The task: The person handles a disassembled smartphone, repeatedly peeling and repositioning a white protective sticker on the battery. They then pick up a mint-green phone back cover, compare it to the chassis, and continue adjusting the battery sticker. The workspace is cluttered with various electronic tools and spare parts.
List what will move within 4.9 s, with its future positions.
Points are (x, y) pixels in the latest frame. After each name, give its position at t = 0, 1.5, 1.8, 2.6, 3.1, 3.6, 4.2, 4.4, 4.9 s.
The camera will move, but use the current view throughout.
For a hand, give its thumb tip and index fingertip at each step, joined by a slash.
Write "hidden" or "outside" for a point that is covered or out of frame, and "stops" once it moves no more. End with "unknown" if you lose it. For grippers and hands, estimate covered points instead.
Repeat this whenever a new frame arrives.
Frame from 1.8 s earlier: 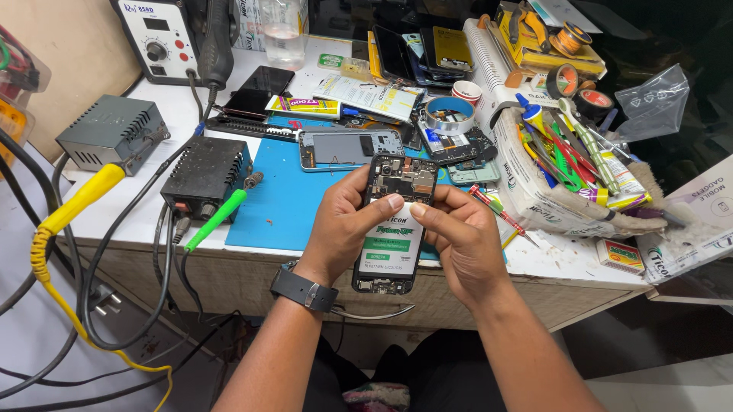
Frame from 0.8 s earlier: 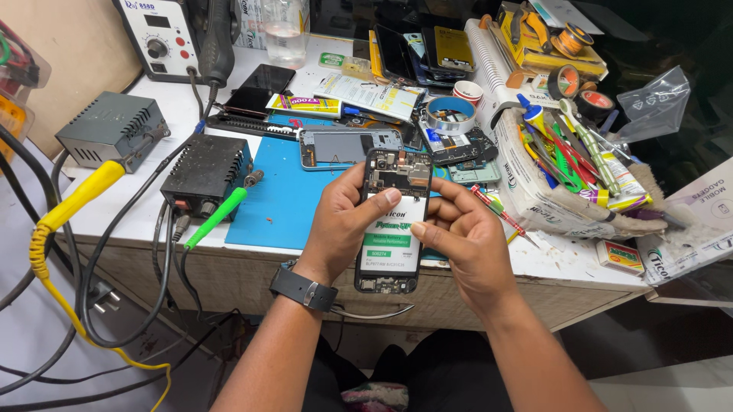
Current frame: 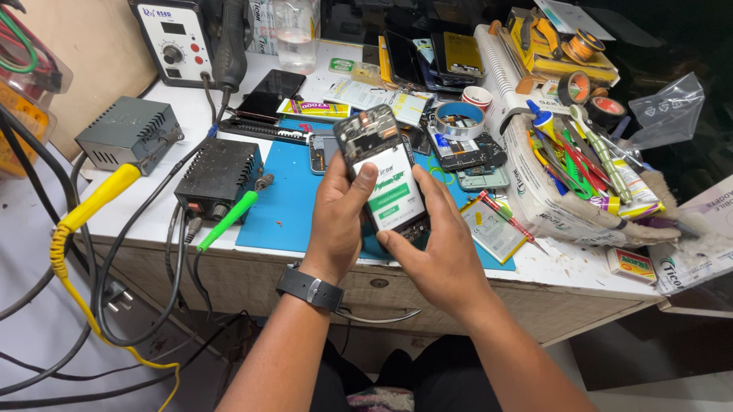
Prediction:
disassembled black smartphone chassis: (385, 179) (407, 165) (404, 168) (407, 168) (407, 167) (407, 167) (413, 169) (416, 170) (419, 172)
phone battery with white and green label: (388, 189) (408, 179) (407, 181) (409, 180) (409, 181) (411, 180) (413, 185) stops
left hand: (370, 162)/(378, 143) (404, 194)/(406, 157) (406, 195)/(404, 155) (405, 195)/(403, 154) (408, 200)/(405, 157) (408, 199)/(405, 154) (403, 194)/(408, 161) (404, 196)/(410, 163) (405, 201)/(412, 166)
right hand: (384, 238)/(420, 169) (402, 225)/(423, 165) (414, 226)/(427, 163) (405, 222)/(425, 160) (405, 226)/(426, 162) (411, 220)/(430, 161) (432, 184)/(424, 154) (433, 180)/(426, 157) (441, 180)/(435, 174)

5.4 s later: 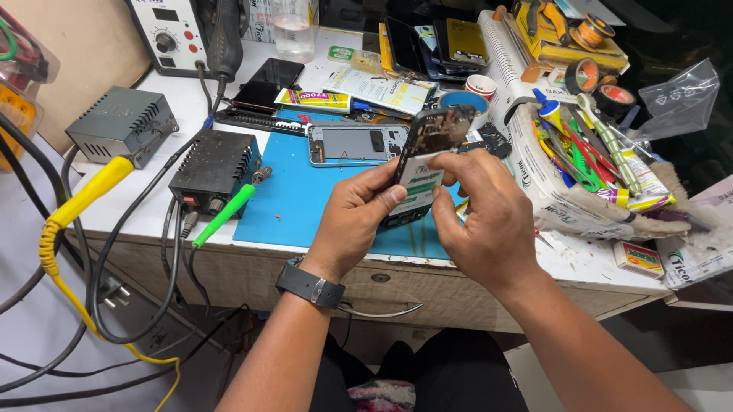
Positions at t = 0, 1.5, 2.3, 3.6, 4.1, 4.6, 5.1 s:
disassembled black smartphone chassis: (424, 167) (421, 171) (424, 166) (406, 163) (406, 167) (409, 167) (409, 181)
left hand: (404, 191)/(414, 161) (406, 197)/(416, 166) (402, 189)/(415, 164) (384, 174)/(380, 129) (386, 177)/(390, 159) (405, 194)/(388, 165) (389, 172)/(400, 147)
right hand: (438, 190)/(434, 164) (447, 162)/(437, 164) (446, 181)/(445, 171) (438, 177)/(437, 160) (435, 173)/(440, 158) (441, 168)/(441, 161) (401, 199)/(425, 165)

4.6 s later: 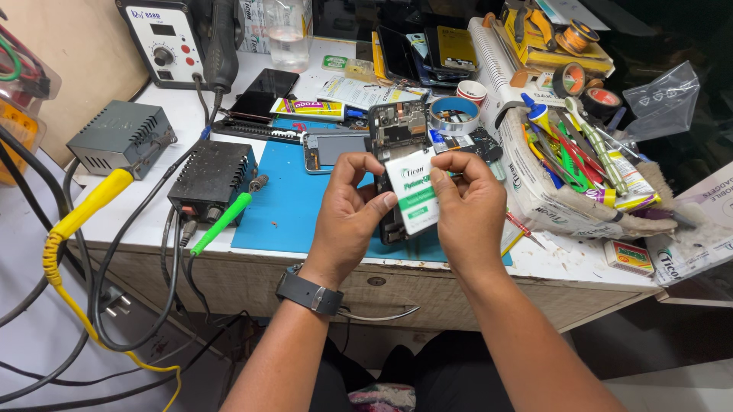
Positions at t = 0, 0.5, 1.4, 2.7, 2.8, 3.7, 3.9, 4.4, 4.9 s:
disassembled black smartphone chassis: (401, 171) (401, 185) (396, 194) stops
left hand: (397, 197)/(380, 169) (381, 176)/(392, 151) (390, 187)/(383, 148) (397, 193)/(390, 150) (396, 194)/(390, 150) (396, 197)/(391, 149) (398, 198)/(390, 148) (397, 197)/(390, 149) (397, 192)/(393, 155)
right hand: (432, 171)/(433, 164) (394, 202)/(416, 168) (403, 216)/(410, 159) (405, 215)/(408, 161) stops

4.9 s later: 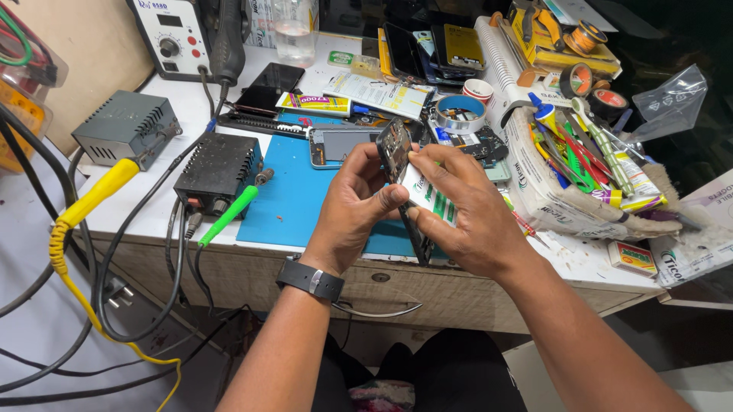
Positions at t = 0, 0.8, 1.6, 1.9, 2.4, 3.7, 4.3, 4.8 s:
disassembled black smartphone chassis: (404, 191) (405, 190) (395, 193) (385, 192) (388, 200) (393, 191) (405, 209) (403, 211)
phone battery with white and green label: (428, 196) (433, 195) (403, 206) (388, 201) (395, 208) (395, 201) (404, 219) (402, 221)
left hand: (406, 188)/(401, 151) (405, 189)/(400, 150) (361, 157)/(386, 147) (359, 159)/(377, 149) (359, 157)/(378, 147) (391, 170)/(392, 153) (409, 187)/(410, 169) (407, 189)/(409, 172)
right hand: (413, 216)/(412, 157) (416, 221)/(418, 156) (403, 233)/(403, 165) (388, 228)/(402, 165) (402, 234)/(416, 165) (406, 225)/(406, 198) (431, 185)/(423, 184) (432, 182)/(452, 195)

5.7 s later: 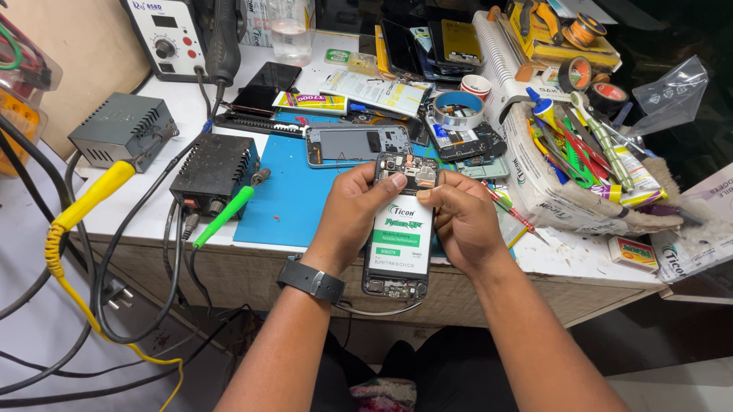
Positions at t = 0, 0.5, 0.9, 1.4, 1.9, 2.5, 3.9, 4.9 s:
disassembled black smartphone chassis: (401, 225) (399, 222) (399, 223) (399, 216) (413, 196) (407, 189) (389, 171) (390, 171)
phone battery with white and green label: (401, 235) (400, 231) (399, 234) (400, 225) (412, 204) (407, 196) (392, 178) (393, 178)
left hand: (400, 178)/(409, 178) (397, 176)/(405, 173) (400, 180)/(406, 177) (396, 172)/(402, 170) (405, 200)/(408, 174) (397, 194)/(399, 167) (386, 176)/(380, 155) (386, 176)/(381, 154)
right hand: (426, 194)/(425, 190) (451, 162)/(422, 178) (423, 193)/(419, 189) (417, 197)/(413, 187) (436, 182)/(430, 169) (421, 190)/(420, 165) stops

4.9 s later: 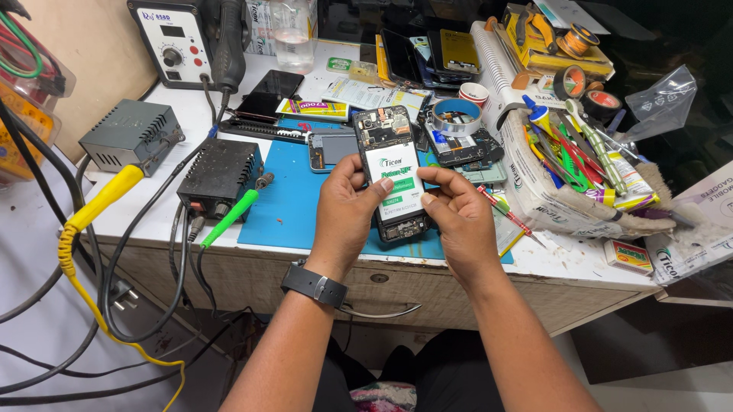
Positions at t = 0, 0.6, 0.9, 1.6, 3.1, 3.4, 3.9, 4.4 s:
disassembled black smartphone chassis: (392, 175) (393, 176) (388, 168) (440, 159) (398, 169) stops
left hand: (389, 180)/(383, 158) (388, 179)/(383, 160) (388, 172)/(383, 148) (381, 171)/(384, 155) (380, 170)/(387, 155) (381, 169)/(388, 154) (380, 169)/(388, 155) (366, 162)/(391, 167)
right hand: (423, 198)/(417, 172) (423, 198)/(417, 172) (401, 206)/(409, 163) (494, 179)/(426, 160) (421, 199)/(403, 193) stops

